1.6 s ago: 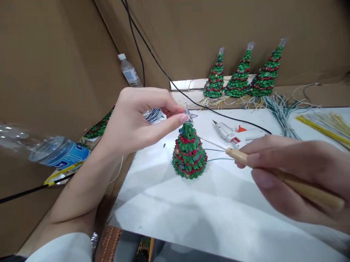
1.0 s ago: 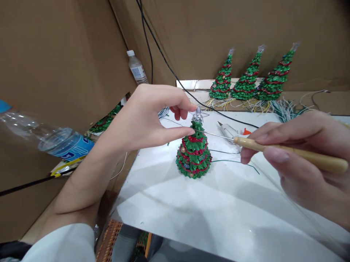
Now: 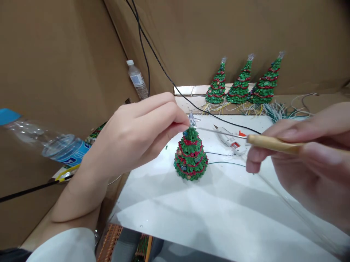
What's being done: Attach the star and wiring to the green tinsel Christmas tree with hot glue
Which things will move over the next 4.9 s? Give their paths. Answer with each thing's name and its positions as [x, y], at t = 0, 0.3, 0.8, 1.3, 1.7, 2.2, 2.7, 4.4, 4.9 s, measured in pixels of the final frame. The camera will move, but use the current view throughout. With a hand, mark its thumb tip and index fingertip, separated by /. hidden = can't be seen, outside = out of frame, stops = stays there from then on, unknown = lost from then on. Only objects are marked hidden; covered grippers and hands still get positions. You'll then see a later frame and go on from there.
wooden-handled awl: [273, 144] [261, 143] [258, 148] [256, 154] [259, 131] [254, 128] [253, 128] [267, 123] [269, 126]
small green Christmas tree with red garland: [191, 156] [191, 156] [191, 156] [191, 156] [191, 156] [191, 156] [197, 155] [203, 152] [203, 152]
left hand: [184, 126]/[182, 129] [179, 126]/[175, 132] [178, 120]/[173, 126] [166, 108]/[154, 115] [165, 107]/[155, 114] [183, 134]/[175, 134] [189, 138]/[179, 140] unknown
right hand: [296, 144]/[296, 141] [261, 148]/[263, 139] [261, 144]/[258, 143] [258, 146]/[255, 152] [258, 124]/[260, 128] [254, 122]/[257, 125] [255, 122]/[257, 125] [270, 113]/[286, 125] [271, 119]/[281, 129]

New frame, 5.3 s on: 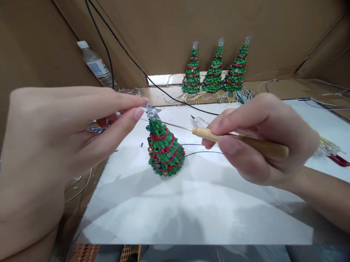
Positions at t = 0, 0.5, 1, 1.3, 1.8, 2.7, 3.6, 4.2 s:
wooden-handled awl: [216, 137] [212, 145] [193, 158] [189, 158] [205, 144] [206, 177] stops
white hot glue gun: [202, 124] [202, 124] [202, 124] [202, 124] [202, 124] [202, 124] [215, 126] [238, 136]
right hand: [213, 143]/[220, 155] [209, 155]/[235, 165] [202, 167]/[223, 197] [192, 174]/[214, 196] [212, 149]/[220, 169] [216, 190]/[213, 189] [229, 125]/[217, 121] [231, 125]/[231, 129]

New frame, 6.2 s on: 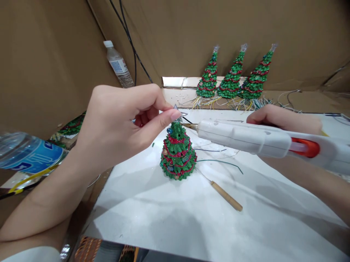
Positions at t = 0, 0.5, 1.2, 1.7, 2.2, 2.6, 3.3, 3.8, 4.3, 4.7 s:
wooden-handled awl: [219, 188] [219, 188] [219, 188] [219, 188] [219, 188] [219, 188] [228, 190] [264, 184] [248, 184] [243, 182]
white hot glue gun: hidden hidden [265, 131] [255, 140] [245, 136] [244, 134] [247, 136] stops
small green Christmas tree with red garland: [178, 153] [178, 153] [179, 153] [180, 154] [182, 153] [182, 153] [179, 156] [183, 174] stops
clear star topper: [179, 114] [179, 114] [179, 114] [179, 114] [179, 113] [179, 113] [179, 114] [185, 127] [191, 131] [190, 131]
left hand: [178, 114]/[160, 121] [179, 114]/[161, 120] [178, 113]/[160, 120] [178, 112]/[164, 119] [177, 111]/[164, 120] [172, 111]/[164, 118] [180, 114]/[167, 120] [183, 125]/[173, 133] [190, 132]/[171, 140] [187, 133]/[169, 139]

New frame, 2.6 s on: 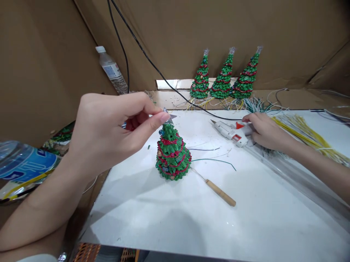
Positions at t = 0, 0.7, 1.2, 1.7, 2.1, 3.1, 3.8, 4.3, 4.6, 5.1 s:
wooden-handled awl: [213, 186] [219, 192] hidden hidden hidden [227, 178] [228, 174] stops
small green Christmas tree with red garland: [173, 154] [170, 157] [173, 173] [176, 174] [175, 174] [177, 173] [178, 173] stops
clear star topper: [168, 116] [168, 118] [174, 129] [178, 133] stops
left hand: [162, 115]/[155, 122] [169, 117]/[157, 124] [171, 128]/[162, 136] [177, 134]/[161, 142] [175, 135]/[159, 142] [173, 134]/[158, 143] [173, 134]/[159, 142] [175, 135]/[160, 139] stops
right hand: [255, 129]/[244, 124] [231, 199]/[219, 198] [244, 169]/[253, 181] [236, 174]/[247, 187] [232, 174]/[245, 186] [230, 163]/[237, 173] [229, 162]/[238, 170] [231, 163]/[238, 172] stops

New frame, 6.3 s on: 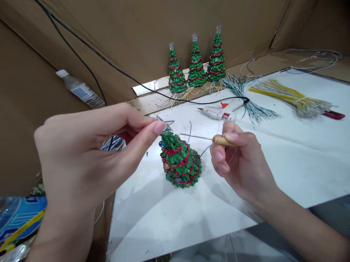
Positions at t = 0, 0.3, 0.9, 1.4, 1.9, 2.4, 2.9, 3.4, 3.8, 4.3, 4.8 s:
wooden-handled awl: [220, 140] [219, 141] [220, 141] [245, 148] [236, 163] [229, 167] [227, 167] [226, 167] [227, 163] [238, 162] [231, 168]
small green Christmas tree with red garland: [180, 162] [181, 162] [181, 161] [182, 161] [183, 158] [183, 158] [183, 159] [183, 159] [183, 159] [184, 162] [180, 169]
clear star topper: [165, 124] [164, 124] [164, 124] [160, 126] [156, 127] [158, 126] [159, 126] [160, 126] [160, 125] [164, 123] [161, 127]
left hand: [160, 130]/[148, 136] [160, 130]/[149, 136] [158, 130]/[148, 136] [155, 128]/[149, 130] [152, 130]/[142, 128] [150, 129]/[143, 130] [152, 129]/[143, 132] [153, 129]/[145, 132] [152, 129]/[147, 134] [160, 123]/[153, 136] [158, 127]/[156, 137]
right hand: [222, 137]/[232, 144] [221, 137]/[231, 143] [222, 138]/[232, 144] [238, 151]/[247, 148] [236, 180]/[241, 165] [229, 182]/[236, 168] [224, 182]/[233, 169] [224, 183]/[228, 166] [228, 181]/[233, 165] [238, 165]/[228, 164] [240, 180]/[225, 173]

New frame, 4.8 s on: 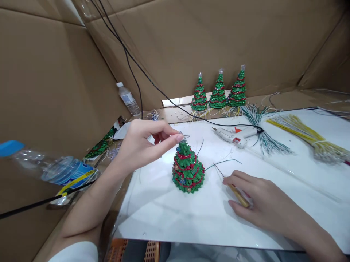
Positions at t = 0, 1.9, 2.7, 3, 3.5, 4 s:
wooden-handled awl: [231, 186] [227, 186] [227, 193] [227, 184] stops
left hand: [181, 136]/[178, 142] [162, 159]/[162, 156] [136, 132]/[129, 132] [133, 132]/[128, 135] [193, 194]/[182, 204] [198, 191]/[190, 203]
right hand: [237, 198]/[225, 188] [234, 195]/[228, 193] [233, 188]/[228, 194] [234, 190]/[228, 194] [223, 204]/[212, 197] [215, 209]/[207, 211]

